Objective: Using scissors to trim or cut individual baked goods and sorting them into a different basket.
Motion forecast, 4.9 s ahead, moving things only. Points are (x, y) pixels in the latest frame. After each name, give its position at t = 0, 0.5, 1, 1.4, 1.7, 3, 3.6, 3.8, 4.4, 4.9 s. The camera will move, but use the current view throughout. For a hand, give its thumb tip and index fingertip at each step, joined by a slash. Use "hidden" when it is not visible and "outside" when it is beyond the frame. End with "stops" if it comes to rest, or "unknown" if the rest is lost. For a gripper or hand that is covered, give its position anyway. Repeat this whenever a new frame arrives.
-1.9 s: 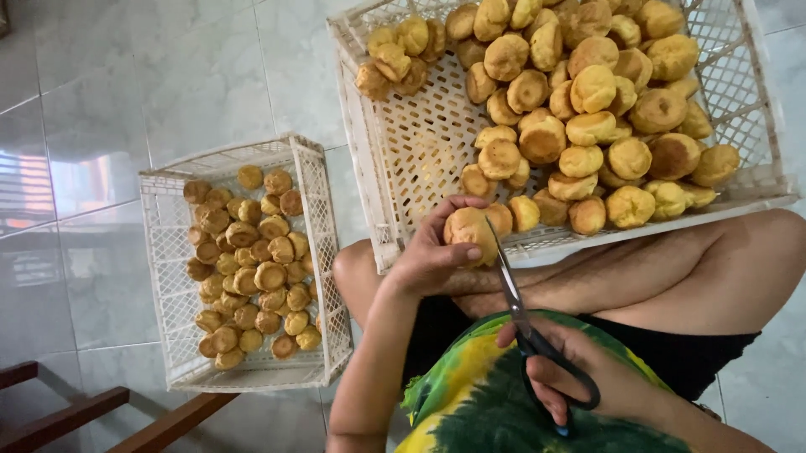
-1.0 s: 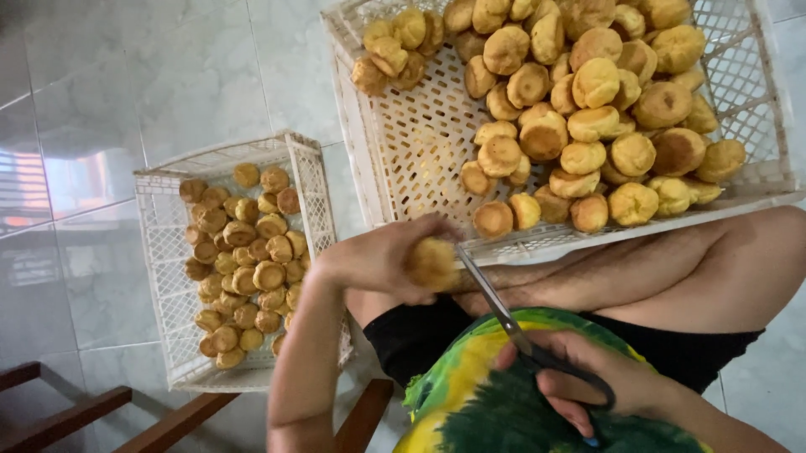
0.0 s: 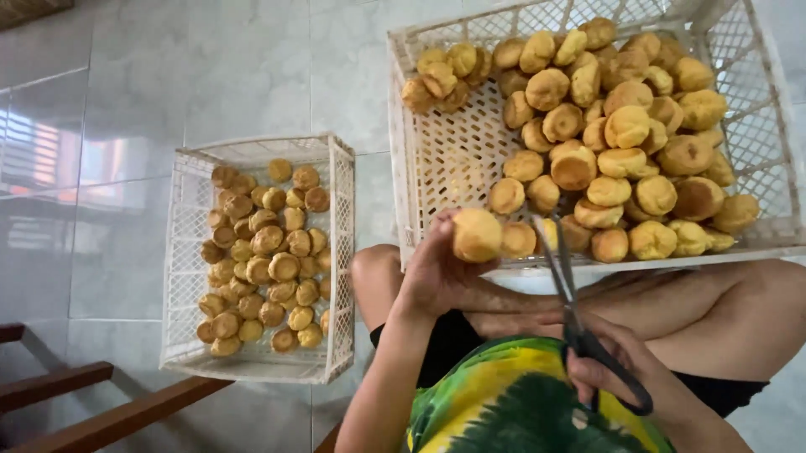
black-handled scissors: (573, 325) (526, 370) (533, 350) (543, 342) (589, 311) (550, 290) (530, 300) (530, 298) (534, 301) (589, 279)
round golden pastry: (477, 235) (452, 246) (496, 278) (486, 240) hidden hidden hidden hidden hidden hidden
round golden pastry: (506, 196) (506, 196) (506, 196) (506, 196) (506, 196) (466, 188) (466, 191) (476, 199) (470, 213) hidden
left hand: (452, 231)/(464, 209) (444, 238)/(453, 206) (500, 277)/(500, 236) (498, 266)/(499, 210) (364, 221)/(323, 193) (451, 193)/(449, 165) (459, 181)/(464, 155) (475, 194)/(474, 166) (483, 231)/(469, 185) (503, 174)/(503, 149)
right hand: (572, 366)/(553, 339) (528, 423)/(492, 364) (535, 392)/(497, 343) (549, 376)/(517, 352) (596, 344)/(557, 321) (552, 324)/(517, 294) (531, 334)/(498, 306) (534, 331)/(500, 299) (530, 331)/(510, 311) (587, 297)/(556, 282)

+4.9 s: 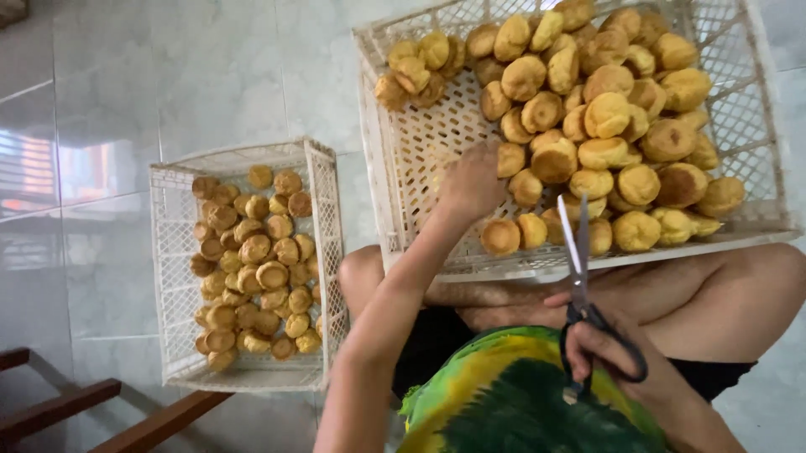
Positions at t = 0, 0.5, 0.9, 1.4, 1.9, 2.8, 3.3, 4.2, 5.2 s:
black-handled scissors: (581, 302) (551, 324) (527, 330) (533, 331) (534, 320) (574, 316) (532, 330) (534, 326) (528, 337)
round golden pastry: (509, 159) (466, 204) (451, 221) (486, 237) (502, 245) hidden hidden hidden hidden
round golden pastry: (500, 237) (500, 237) (500, 237) (500, 237) (500, 237) (517, 233) (456, 213) (494, 246) (469, 252)
left hand: (490, 184)/(489, 157) (466, 186)/(475, 177) (437, 205)/(455, 192) (466, 214)/(483, 203) (491, 224)/(499, 220) (521, 245)/(503, 223) (456, 211)/(447, 183) (503, 255)/(493, 220) (482, 292)/(489, 222)
right hand: (579, 323)/(547, 303) (545, 363)/(525, 324) (527, 378)/(499, 334) (527, 371)/(506, 332) (527, 345)/(509, 325) (563, 343)/(542, 316) (535, 373)/(504, 327) (542, 355)/(506, 328) (535, 368)/(505, 357)

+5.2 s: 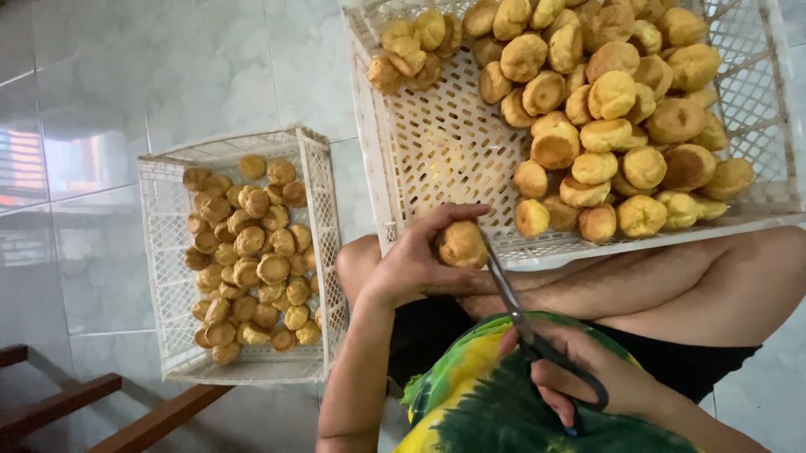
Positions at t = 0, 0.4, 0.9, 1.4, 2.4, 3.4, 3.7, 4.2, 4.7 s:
black-handled scissors: (524, 330) (545, 322) (556, 318) (527, 316) (536, 328) (557, 297) (531, 323) (529, 336) (527, 326)
round golden pastry: (404, 54) (404, 54) (393, 59) (453, 193) (424, 221) hidden hidden hidden hidden
round golden pastry: (428, 30) (428, 30) (428, 30) (428, 30) (428, 30) (466, 131) (451, 199) (455, 222) (491, 250)
left hand: (476, 285)/(483, 213) (312, 264)/(261, 226) (409, 72)/(388, 48) (450, 186)/(448, 158) (438, 238)/(420, 200) (472, 162)/(459, 111) (456, 218)/(445, 159) (444, 208)/(451, 172) (484, 239)/(486, 211)
right hand: (531, 362)/(501, 349) (566, 340)/(518, 342) (553, 350)/(525, 325) (527, 361)/(497, 318) (530, 354)/(508, 328) (547, 327)/(527, 297) (533, 371)/(503, 321) (530, 389)/(498, 339) (519, 359)/(497, 323)

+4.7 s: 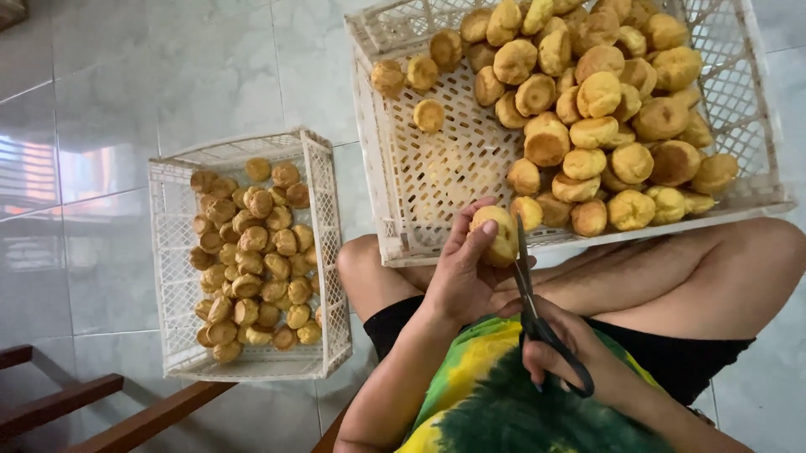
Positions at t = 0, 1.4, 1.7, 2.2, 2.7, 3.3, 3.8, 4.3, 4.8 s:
black-handled scissors: (530, 315) (575, 292) (553, 311) (534, 310) (532, 314) (536, 316) (540, 324) (542, 330) (529, 325)
round golden pastry: (428, 116) (428, 116) (443, 139) (466, 178) (475, 199) (487, 217) (464, 222) (456, 215) (460, 227)
left hand: (488, 227)/(490, 202) (371, 189)/(315, 163) (434, 128)/(437, 111) (457, 187)/(461, 150) (491, 215)/(479, 172) (504, 252)/(490, 193) (476, 276)/(482, 196) (462, 268)/(475, 191) (461, 272)/(486, 204)
right hand: (522, 346)/(501, 312) (575, 320)/(551, 307) (541, 336)/(523, 313) (529, 346)/(503, 303) (529, 353)/(500, 312) (529, 346)/(507, 326) (560, 366)/(514, 349) (566, 369)/(518, 358) (537, 356)/(507, 349)

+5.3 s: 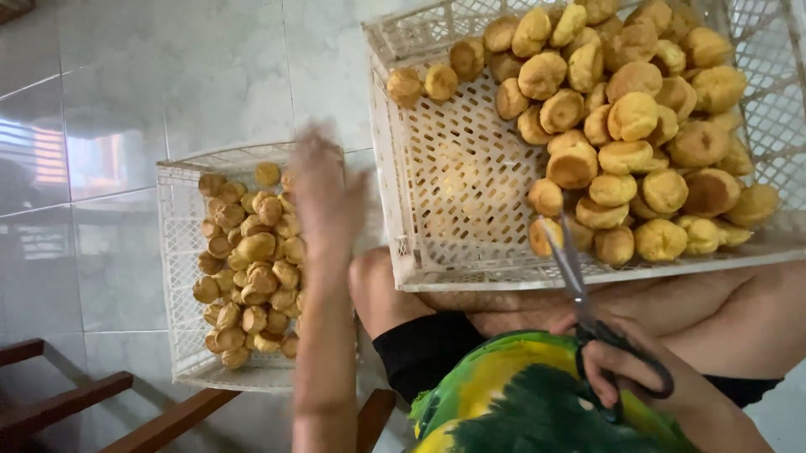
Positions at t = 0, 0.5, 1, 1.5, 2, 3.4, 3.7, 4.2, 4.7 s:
black-handled scissors: (584, 320) (575, 329) (544, 349) (541, 357) (541, 351) (538, 372) (599, 341) (597, 342) (585, 338)
round golden pastry: (404, 86) (449, 128) (473, 230) (471, 245) (500, 276) (468, 293) hidden hidden hidden
round golden pastry: (572, 165) (572, 165) (572, 165) (572, 165) (572, 165) (572, 165) (572, 165) (568, 167) (527, 217)
left hand: (360, 177)/(316, 133) (454, 148)/(437, 108) (468, 226)/(456, 179) (469, 238)/(473, 197) (503, 291)/(504, 233) (460, 315)/(501, 225) (338, 266)/(313, 234) (587, 191)/(556, 150) (517, 227)/(513, 181)
right hand: (592, 346)/(554, 329) (567, 354)/(544, 328) (548, 394)/(509, 345) (546, 402)/(507, 354) (549, 388)/(508, 354) (549, 418)/(519, 393) (611, 373)/(562, 350) (586, 376)/(560, 344) (566, 362)/(550, 333)

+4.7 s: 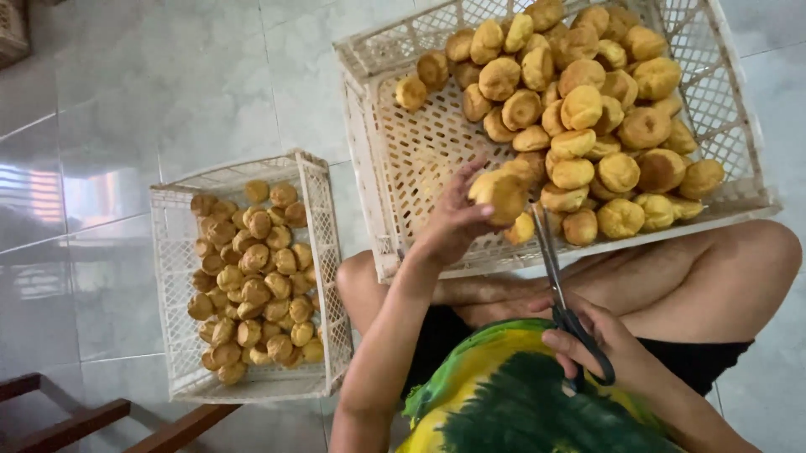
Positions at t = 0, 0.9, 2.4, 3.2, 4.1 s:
black-handled scissors: (563, 312) (540, 338) (541, 344) (535, 333) (527, 346)
round golden pastry: (499, 196) (454, 222) (454, 233) (484, 247) (429, 248)
left hand: (491, 208)/(488, 167) (449, 208)/(463, 188) (446, 216)/(466, 201) (491, 242)/(492, 221) (440, 273)/(432, 226)
right hand: (546, 335)/(530, 311) (528, 382)/(507, 335) (532, 393)/(511, 347) (522, 360)/(510, 337) (534, 379)/(510, 359)

